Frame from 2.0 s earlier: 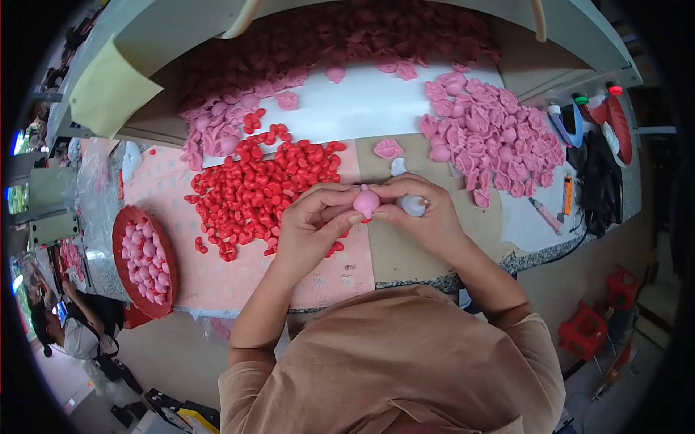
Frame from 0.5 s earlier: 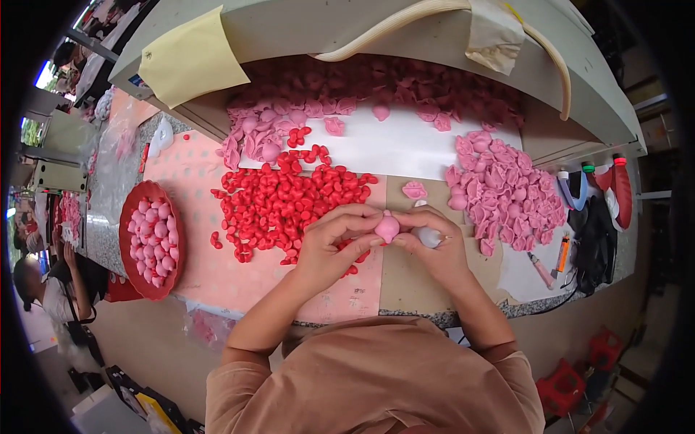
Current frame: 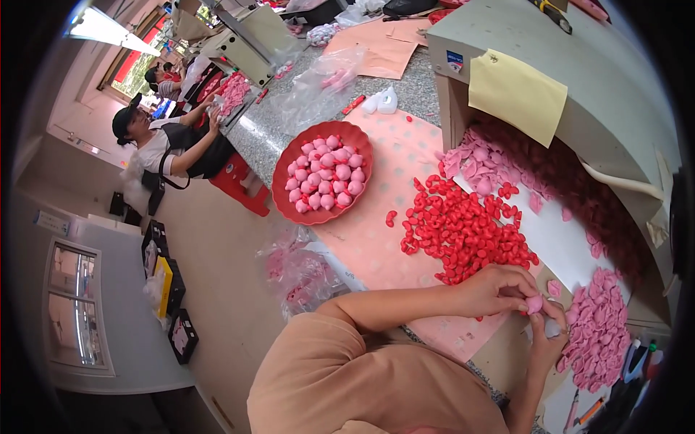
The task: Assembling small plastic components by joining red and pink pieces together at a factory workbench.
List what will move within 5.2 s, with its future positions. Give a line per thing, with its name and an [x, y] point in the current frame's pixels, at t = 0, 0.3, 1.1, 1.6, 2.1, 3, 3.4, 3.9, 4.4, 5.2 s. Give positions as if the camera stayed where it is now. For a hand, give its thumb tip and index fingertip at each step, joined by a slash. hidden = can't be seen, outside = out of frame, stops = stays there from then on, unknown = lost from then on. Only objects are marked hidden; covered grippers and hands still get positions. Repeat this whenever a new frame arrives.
small translucent glue bottle: [552, 328] [555, 326] [554, 326] [552, 327] [546, 328] [542, 327] stops
left hand: [522, 308]/[532, 299] [523, 308]/[535, 298] [523, 308]/[533, 297] [521, 307]/[531, 296] [513, 305]/[525, 295] [517, 302]/[529, 283] [517, 305]/[531, 278] [517, 303]/[530, 275] [516, 304]/[530, 278] [516, 302]/[522, 294]
right hand: [534, 315]/[540, 304] [537, 314]/[542, 301] [536, 314]/[542, 302] [532, 315]/[539, 304] [524, 316]/[536, 300] [525, 313]/[540, 294] [525, 309]/[541, 286] [523, 311]/[543, 291] [525, 309]/[540, 284] [523, 312]/[532, 284]

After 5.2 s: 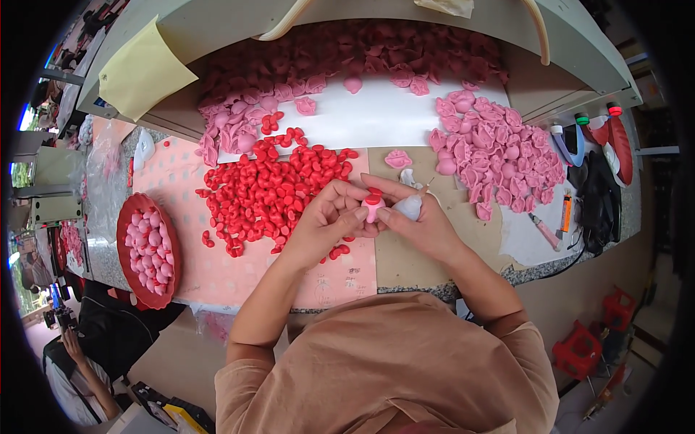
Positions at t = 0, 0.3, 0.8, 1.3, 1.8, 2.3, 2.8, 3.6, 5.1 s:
pink toy figure with red base: [372, 205] [374, 206] [385, 203] [386, 200] [389, 201] [372, 202] [375, 206] [374, 205] [330, 182]
small translucent glue bottle: [409, 207] [409, 209] [422, 207] [424, 200] [425, 200] [410, 201] [412, 209] [411, 210] [435, 200]
crumpled white tissue: [410, 179] [410, 179] [410, 179] [410, 179] [410, 179] [410, 179] [410, 179] [410, 179] [411, 201]
left hand: [361, 212]/[363, 198] [362, 213]/[363, 200] [372, 212]/[373, 197] [375, 205]/[376, 196] [380, 207]/[381, 197] [359, 207]/[361, 197] [363, 211]/[365, 199] [362, 212]/[365, 198] [336, 197]/[325, 162]
right hand: [379, 212]/[366, 179] [382, 215]/[367, 181] [385, 214]/[370, 180] [391, 204]/[381, 171] [393, 204]/[384, 170] [381, 212]/[365, 179] [382, 215]/[367, 180] [382, 215]/[367, 180] [416, 201]/[414, 185]

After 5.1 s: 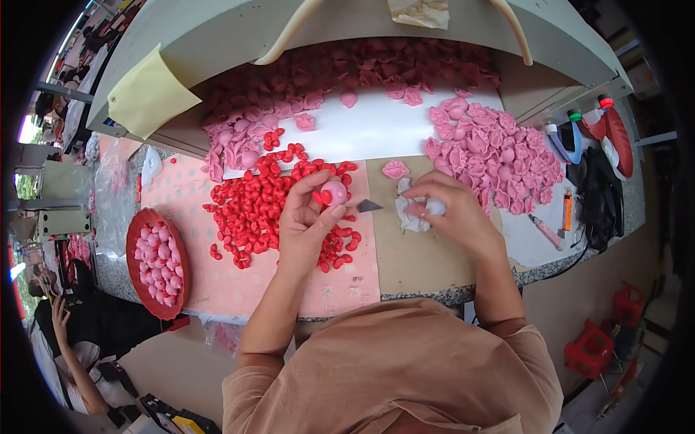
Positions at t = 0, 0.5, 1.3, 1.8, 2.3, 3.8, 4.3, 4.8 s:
pink toy figure with red base: [332, 194] [343, 202] [358, 214] [352, 204] [355, 200] [364, 211] stops
small translucent glue bottle: [434, 207] [406, 203] [428, 203] [414, 197] [407, 201] [402, 206] stops
crumpled white tissue: [410, 209] [364, 205] [407, 229] [407, 252] stops
left hand: [339, 208]/[327, 176] [348, 217]/[342, 184] [361, 231]/[354, 200] [358, 220]/[346, 193] [358, 216]/[350, 190] [353, 212]/[356, 200] stops
right hand: [416, 209]/[413, 194] [371, 209]/[373, 195] [402, 220]/[404, 208] [383, 206]/[374, 193] [375, 206]/[364, 187] [372, 215]/[358, 192] stops

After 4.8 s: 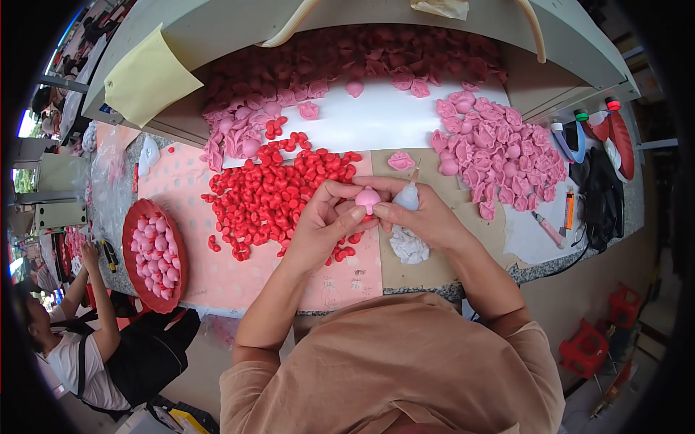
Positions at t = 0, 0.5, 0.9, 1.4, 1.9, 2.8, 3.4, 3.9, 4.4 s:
pink toy figure with red base: [368, 202] [367, 202] [368, 203] [366, 205] [368, 205] [370, 206] [340, 193] [148, 246] hidden
small translucent glue bottle: [407, 197] [407, 197] [407, 197] [405, 197] [406, 196] [407, 195] [422, 196] [419, 195] [426, 206]
left hand: [358, 208]/[359, 195] [358, 207]/[360, 194] [360, 207]/[360, 193] [360, 205]/[357, 199] [361, 209]/[358, 198] [355, 200]/[358, 199] [334, 205]/[325, 185] [161, 238]/[141, 230] unknown
right hand: [376, 209]/[361, 184] [375, 209]/[360, 182] [375, 208]/[359, 183] [377, 204]/[359, 189] [376, 208]/[358, 186] [379, 197]/[363, 187] [386, 197]/[372, 177] [393, 188]/[380, 168] [446, 253]/[394, 81]

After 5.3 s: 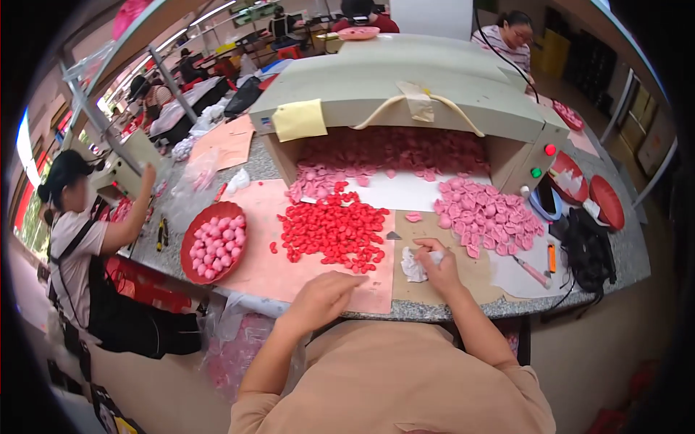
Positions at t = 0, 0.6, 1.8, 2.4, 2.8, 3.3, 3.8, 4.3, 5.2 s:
small translucent glue bottle: [435, 257] [424, 263] [406, 224] [409, 222] [404, 221] [401, 222] [417, 215] [410, 222] [422, 217]
pink plastic shell piece: [413, 217] [416, 215] [341, 193] hidden hidden hidden hidden hidden hidden
pink plastic shell piece: hidden hidden hidden hidden hidden hidden [360, 166] [377, 218] [379, 215]
small red plastic piece: hidden hidden [394, 215] [397, 214] [393, 211] [391, 213] [403, 205] [405, 207] [410, 209]
left hand: [352, 292]/[364, 279] [415, 221]/[418, 209] [343, 196]/[345, 186] [364, 139]/[360, 131] [377, 146]/[374, 137] [355, 145]/[354, 138] [353, 163]/[358, 167] [388, 209]/[389, 213] [380, 208]/[388, 199]
right hand: [419, 253]/[417, 243] [408, 263]/[406, 254] [398, 224]/[396, 211] [401, 222]/[399, 209] [395, 221]/[394, 207] [394, 223]/[392, 208] [402, 210]/[403, 202] [395, 220]/[392, 209] [409, 208]/[406, 204]

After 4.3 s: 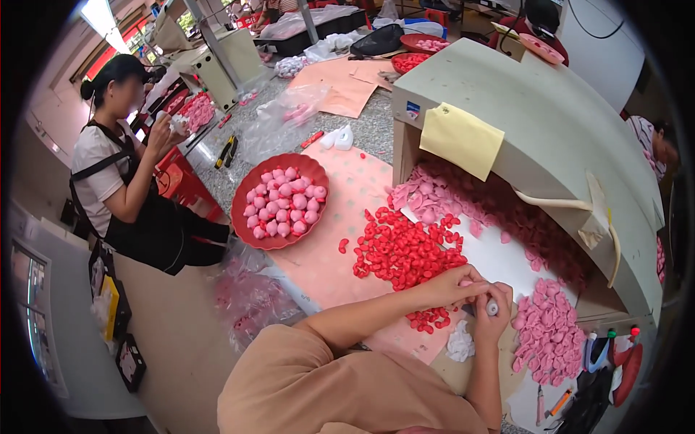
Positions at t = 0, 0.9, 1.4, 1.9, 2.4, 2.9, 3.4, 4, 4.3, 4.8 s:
pink plastic shell piece: [467, 284] [471, 284] [474, 284] [476, 291] [479, 291] [478, 295] stops
small red plastic piece: [498, 285] [501, 294] [488, 297] [481, 296] [481, 299] stops
left hand: [484, 285]/[480, 285] [478, 280]/[490, 272] [475, 286]/[481, 277] [474, 292]/[482, 283] [476, 291]/[480, 287] [477, 292]/[480, 292] [479, 295]/[484, 294] [480, 295]/[489, 294] stops
right hand: [481, 294]/[486, 284] [502, 294]/[500, 284] [488, 303]/[489, 291] [479, 303]/[481, 289] [478, 302]/[473, 293] [476, 302]/[472, 294] [479, 303]/[473, 295] stops

